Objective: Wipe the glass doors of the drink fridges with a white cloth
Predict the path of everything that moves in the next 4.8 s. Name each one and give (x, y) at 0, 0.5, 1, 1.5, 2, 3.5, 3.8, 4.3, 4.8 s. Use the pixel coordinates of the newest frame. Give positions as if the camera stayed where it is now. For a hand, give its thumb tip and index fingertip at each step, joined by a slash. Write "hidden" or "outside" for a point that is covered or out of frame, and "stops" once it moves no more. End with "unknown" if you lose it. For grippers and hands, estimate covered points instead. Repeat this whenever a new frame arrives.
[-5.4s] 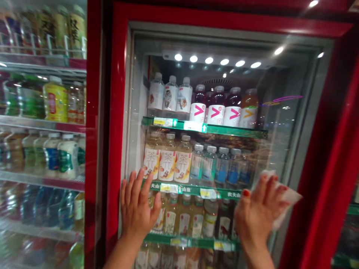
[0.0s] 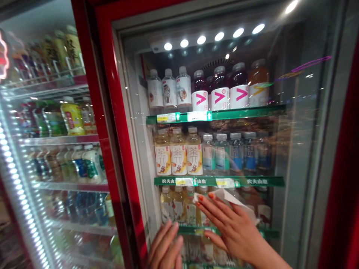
white cloth: (231, 207) (248, 201) (255, 221) (261, 221) (253, 208) (211, 105) (192, 133) (186, 103) (266, 117)
right hand: (213, 216)/(208, 194) (220, 206)/(216, 187) (228, 220)/(221, 204) (234, 222)/(230, 206) (226, 207)/(220, 192) (173, 135)/(171, 108) (170, 158)/(157, 137) (163, 138)/(149, 115) (225, 136)/(228, 112)

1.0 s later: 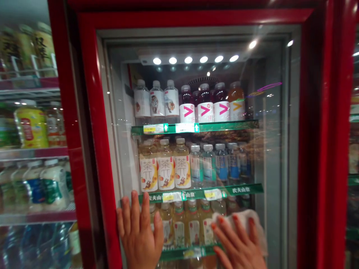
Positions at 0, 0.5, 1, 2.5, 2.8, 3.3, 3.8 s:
white cloth: (243, 231) (249, 231) (241, 219) (200, 118) (182, 145) (176, 115) (248, 131)
left hand: (155, 209)/(146, 195) (153, 227)/(150, 214) (153, 230)/(149, 218) (157, 232)/(149, 219) (159, 231)/(150, 220) (158, 231)/(148, 221) (153, 230)/(149, 220)
right hand: (219, 234)/(211, 217) (224, 235)/(220, 218) (216, 220)/(210, 204) (163, 146)/(161, 119) (159, 171)/(145, 149) (151, 150)/(136, 126) (213, 147)/(215, 124)

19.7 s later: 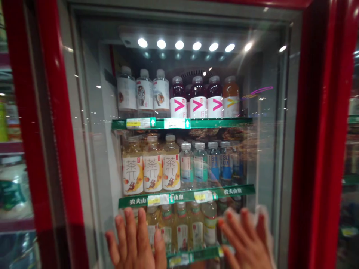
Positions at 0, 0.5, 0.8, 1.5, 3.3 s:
white cloth: (251, 215) (264, 206) (204, 210) (285, 136) outside
left hand: (154, 226)/(140, 213) (149, 227)/(142, 212) (146, 204)/(133, 186) (144, 211)/(133, 196) (148, 246)/(138, 235)

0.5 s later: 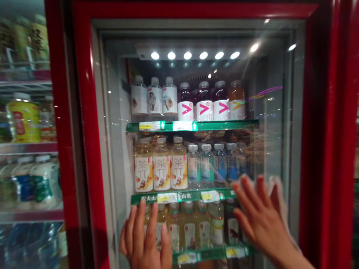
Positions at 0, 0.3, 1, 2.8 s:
white cloth: (269, 205) (211, 208) (288, 139) outside
left hand: (159, 221)/(155, 206) (157, 200)/(148, 182) (155, 207)/(147, 191) (158, 240)/(151, 228)
right hand: (227, 208)/(226, 185) (183, 218)/(174, 192) (228, 140)/(233, 114) outside/(228, 250)

